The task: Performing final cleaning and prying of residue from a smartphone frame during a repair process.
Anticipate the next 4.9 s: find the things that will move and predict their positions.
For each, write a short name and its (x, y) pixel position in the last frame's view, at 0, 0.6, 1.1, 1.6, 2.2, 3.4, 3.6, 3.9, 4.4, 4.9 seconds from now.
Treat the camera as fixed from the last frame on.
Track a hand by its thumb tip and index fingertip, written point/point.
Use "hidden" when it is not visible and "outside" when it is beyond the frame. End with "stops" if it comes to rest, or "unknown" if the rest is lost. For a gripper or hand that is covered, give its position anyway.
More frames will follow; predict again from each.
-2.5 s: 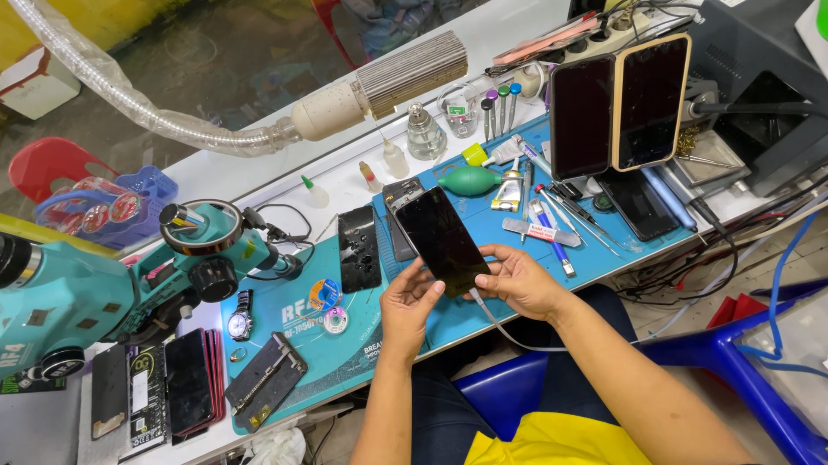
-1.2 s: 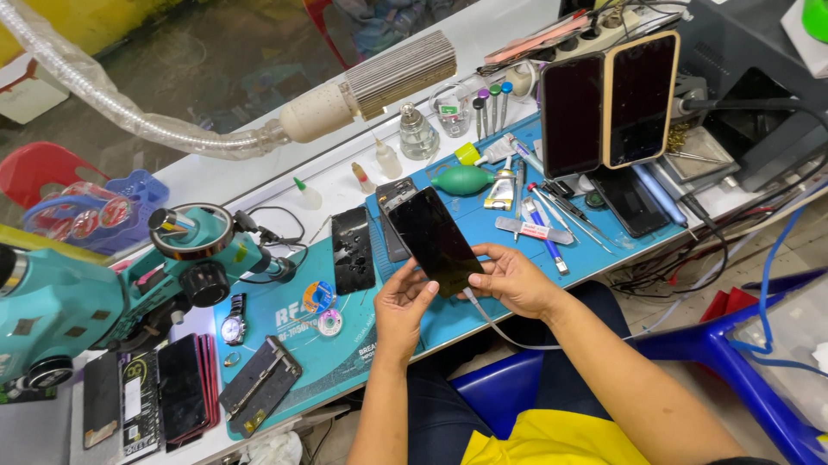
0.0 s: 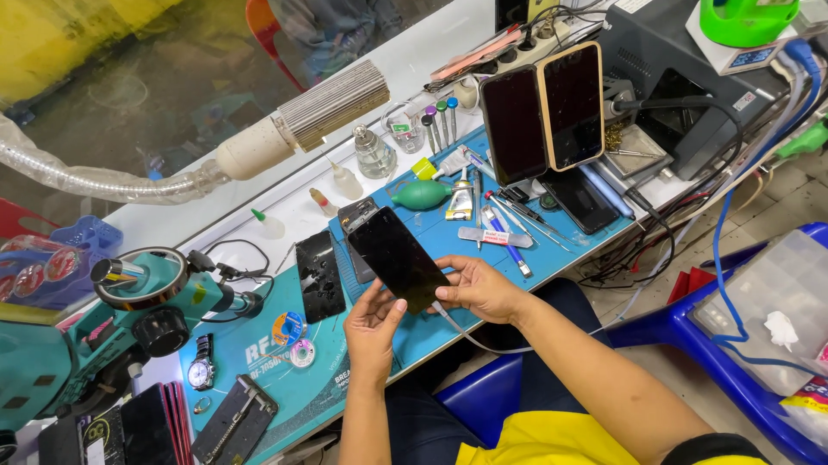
smartphone with exposed battery: (399, 261) (384, 269) (381, 314) (397, 320) (399, 319) (267, 320) (330, 318) (378, 322) (382, 320) (396, 322)
white charging cable: (505, 351) (505, 351) (505, 351) (505, 351) (505, 351) (541, 379) (523, 358) (510, 334) (524, 326) (565, 318)
left hand: (404, 305)/(381, 276) (396, 303)/(354, 272) (377, 326)/(360, 294) (394, 330)/(393, 302) (396, 328)/(397, 300) (278, 320)/(249, 306) (338, 322)/(316, 297) (389, 330)/(376, 303) (396, 332)/(392, 310) (408, 332)/(405, 307)
right hand: (437, 294)/(426, 271) (425, 309)/(414, 283) (413, 319)/(406, 288) (398, 289)/(395, 289) (391, 295)/(393, 294) (433, 410)/(448, 427) (432, 354)/(427, 360) (402, 310)/(399, 297) (403, 298)/(395, 289) (415, 300)/(418, 297)

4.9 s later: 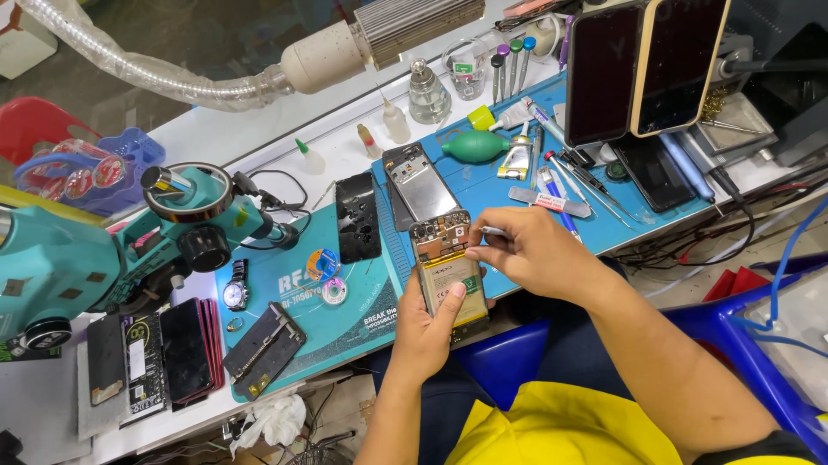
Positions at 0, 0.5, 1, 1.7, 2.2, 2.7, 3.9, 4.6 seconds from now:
smartphone with exposed battery: (449, 271) (409, 255) (412, 255) (371, 242) (372, 239) (357, 235) stops
white charging cable: (651, 293) (612, 294) (594, 295) (583, 331) (546, 346) stops
silver screwdriver with red cap: (567, 177) (567, 177) (567, 177) (567, 177) (567, 177) (567, 177) (432, 252) (430, 252)
left hand: (464, 283)/(461, 257) (401, 255)/(414, 233) (408, 251)/(418, 233) (390, 246)/(350, 219) (399, 249)/(354, 219) (387, 242)/(363, 222) (339, 259)/(364, 213) (341, 259)/(364, 215)
right hand: (471, 252)/(475, 250) (476, 270)/(473, 246) (466, 286)/(445, 248) (474, 388)/(463, 357) (537, 249)/(533, 244) (593, 196)/(592, 193) (434, 255)/(445, 251) (429, 252)/(442, 251)

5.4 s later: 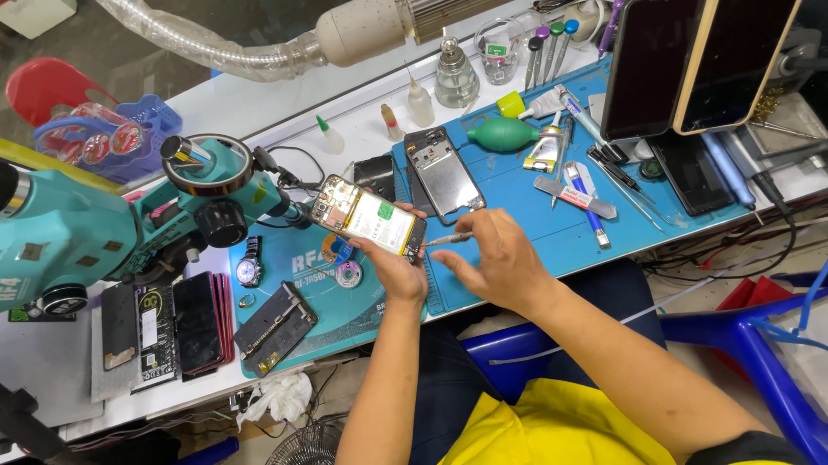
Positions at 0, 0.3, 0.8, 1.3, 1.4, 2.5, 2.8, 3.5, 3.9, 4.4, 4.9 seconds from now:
smartphone with exposed battery: (369, 218) (372, 218) (373, 220) (378, 215) (378, 215) (390, 209) (401, 203) (393, 200) (407, 198) (386, 204) (381, 205)
silver screwdriver with red cap: (453, 238) (455, 235) (461, 232) (483, 211) (483, 212) (581, 171) stops
flat metal pry tool with red label: (576, 196) (576, 196) (576, 196) (576, 196) (576, 196) (565, 193) (579, 195) (469, 204) (484, 213) (514, 184) (496, 193)
left hand: (347, 242)/(388, 201) (344, 237)/(408, 200) (352, 231)/(407, 200) (430, 218)/(413, 201) (433, 219)/(412, 200) (417, 221)/(406, 203) (428, 220)/(401, 200) (426, 212)/(397, 194) (435, 216)/(416, 200) (426, 217)/(386, 198) (403, 212)/(381, 200)
right hand: (440, 247)/(456, 235) (450, 249)/(459, 235) (463, 231)/(478, 230) (482, 206)/(498, 203) (485, 206)/(500, 202) (576, 195)/(574, 191) (585, 200)/(583, 199) (449, 217)/(454, 218) (469, 218)/(471, 227) (502, 173)/(485, 198) (466, 205)/(472, 194)

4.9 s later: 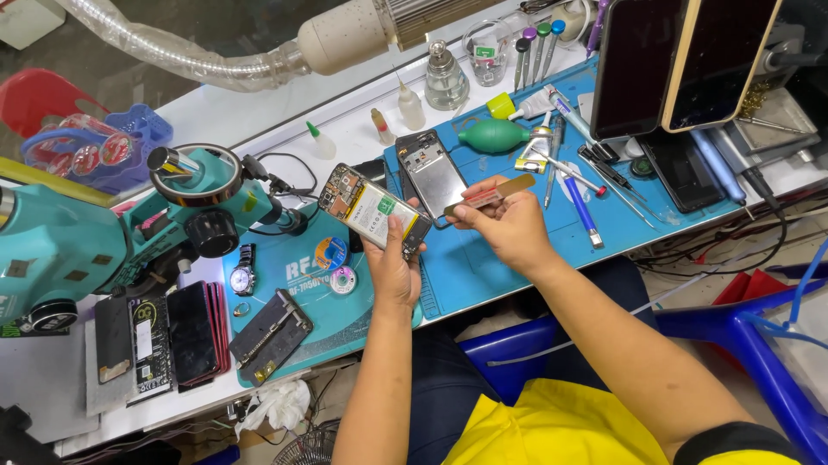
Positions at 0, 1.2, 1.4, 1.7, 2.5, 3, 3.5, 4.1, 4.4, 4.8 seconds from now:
silver screwdriver with red cap: (571, 173) (571, 173) (571, 173) (571, 173) (571, 173) (571, 173) (560, 168) (440, 258) stops
flat metal pry tool with red label: (488, 196) (469, 202) (477, 200) (479, 225) (480, 221) (475, 228) (515, 230) stops
left hand: (396, 217)/(374, 205) (413, 217)/(383, 203) (408, 216)/(384, 204) (384, 215)/(379, 201) (369, 222)/(407, 205) (373, 220)/(404, 205) (352, 232)/(378, 194) (346, 241)/(361, 199) stops
right hand: (458, 209)/(464, 198) (435, 222)/(454, 213) (444, 214)/(460, 210) (446, 229)/(452, 226) (445, 225)/(455, 222) (448, 229)/(456, 225) (565, 190)/(570, 183) (459, 258)/(443, 248) (448, 262)/(434, 257) (444, 261)/(437, 261)

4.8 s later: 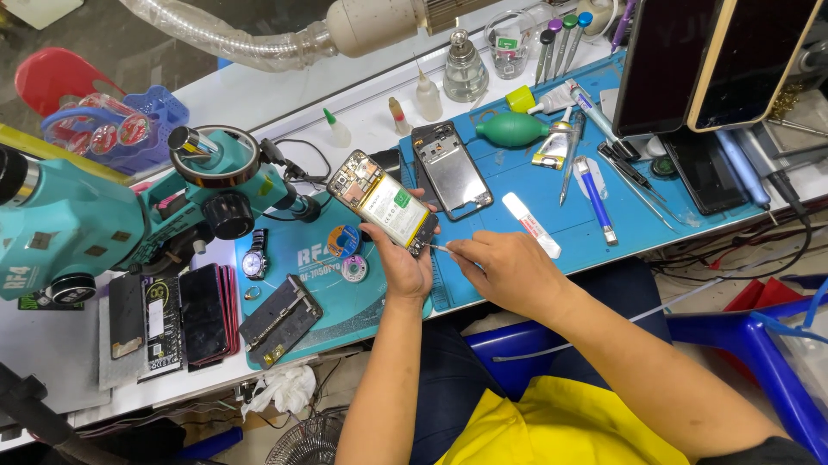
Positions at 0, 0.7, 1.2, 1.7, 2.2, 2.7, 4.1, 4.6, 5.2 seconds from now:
smartphone with exposed battery: (382, 201) (387, 200) (387, 200) (383, 202) (399, 197) (405, 193) (404, 192) (393, 192) (396, 200)
silver screwdriver with red cap: (453, 253) (455, 251) (461, 248) (495, 218) (572, 163) (573, 193) stops
flat metal pry tool with red label: (530, 225) (530, 225) (530, 225) (530, 225) (530, 225) (528, 211) (495, 183) (499, 179) (464, 262)
left hand: (362, 230)/(381, 187) (368, 229)/(378, 186) (367, 227)/(381, 185) (358, 224)/(380, 185) (419, 211)/(389, 188) (436, 214)/(396, 186) (429, 212)/(404, 187) (419, 209)/(394, 187) (387, 211)/(422, 198)
right hand: (458, 253)/(451, 252) (465, 255)/(451, 242) (450, 251)/(444, 235) (486, 226)/(476, 211) (565, 203)/(563, 186) (534, 229)/(537, 221) (466, 208)/(473, 199) (465, 198)/(475, 192) (444, 249)/(445, 255)

